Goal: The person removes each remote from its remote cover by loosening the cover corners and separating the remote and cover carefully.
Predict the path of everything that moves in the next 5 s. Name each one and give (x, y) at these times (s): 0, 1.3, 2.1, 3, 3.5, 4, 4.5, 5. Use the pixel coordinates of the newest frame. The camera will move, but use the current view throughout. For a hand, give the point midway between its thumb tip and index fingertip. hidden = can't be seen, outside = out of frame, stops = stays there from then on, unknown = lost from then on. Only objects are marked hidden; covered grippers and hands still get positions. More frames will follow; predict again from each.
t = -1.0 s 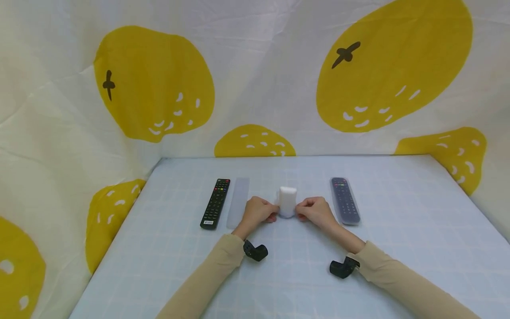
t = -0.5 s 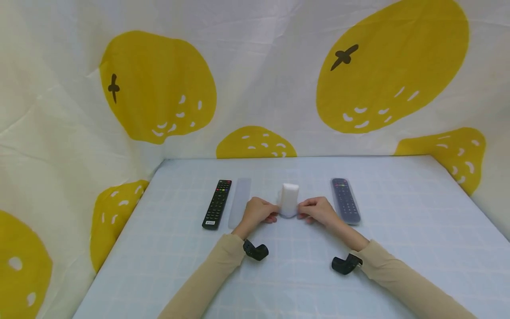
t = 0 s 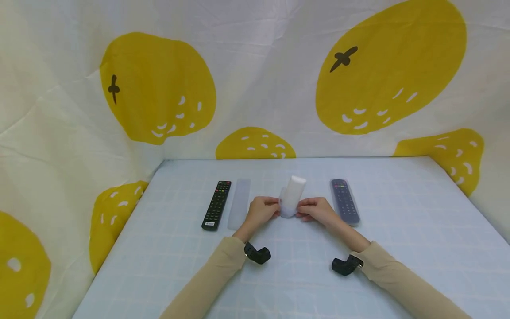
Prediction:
small white remote: (293, 194) (286, 209) (286, 213) (283, 221) (284, 213) stops
short translucent remote cover: (288, 207) (287, 218) (286, 200) (287, 199) (288, 191) (287, 189) stops
right hand: (297, 209) (293, 212) (291, 205) (292, 195) (295, 187) (294, 185) stops

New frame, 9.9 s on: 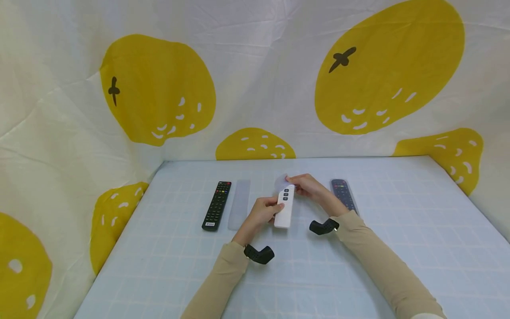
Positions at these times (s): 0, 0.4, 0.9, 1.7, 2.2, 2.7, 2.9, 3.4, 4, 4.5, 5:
small white remote: (284, 206) (284, 207) (282, 209) (279, 209) (275, 203) (273, 202) (274, 202) (273, 203) (274, 195) stops
short translucent remote cover: (282, 182) (281, 183) (280, 184) (285, 180) (288, 184) (291, 189) (290, 189) (291, 199) (294, 196) stops
left hand: (284, 203) (283, 204) (282, 205) (277, 207) (271, 200) (268, 199) (268, 198) (268, 199) (286, 199) (290, 204) (289, 206)
right hand: (285, 182) (283, 184) (282, 185) (289, 174) (292, 179) (294, 184) (294, 185) (296, 186) (300, 182) stops

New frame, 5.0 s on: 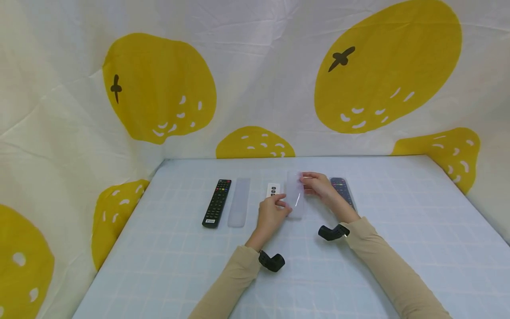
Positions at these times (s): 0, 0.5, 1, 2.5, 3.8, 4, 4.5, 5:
left hand: (289, 203) (284, 208) (274, 213) (297, 195) (336, 194) (337, 195) stops
right hand: (301, 178) (298, 183) (299, 184) (317, 181) (358, 189) (356, 191) (354, 195) (355, 197)

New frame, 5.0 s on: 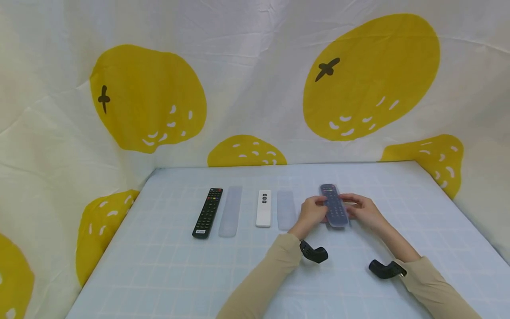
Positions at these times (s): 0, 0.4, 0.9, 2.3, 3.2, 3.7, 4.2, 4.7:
black remote in translucent cover: (334, 206) (333, 203) (336, 200) (334, 191) (336, 204) (337, 207) (337, 210) (337, 211)
left hand: (327, 205) (328, 206) (331, 198) (330, 180) (329, 193) (330, 197) (330, 203) (328, 202)

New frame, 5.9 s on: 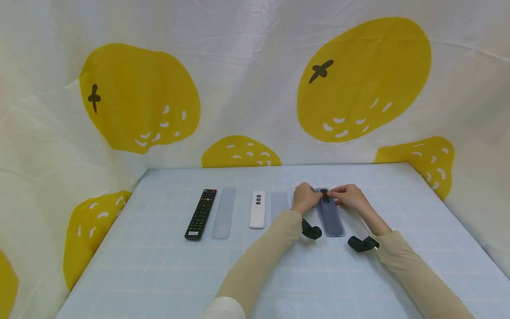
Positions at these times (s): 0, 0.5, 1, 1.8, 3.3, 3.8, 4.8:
black remote in translucent cover: (329, 213) (329, 213) (328, 211) (327, 200) stops
left hand: (319, 194) (317, 192) (318, 193) (320, 175) (323, 175) (323, 177) (324, 179)
right hand: (331, 194) (332, 193) (332, 187) (334, 175) (343, 174) (344, 174) (345, 178)

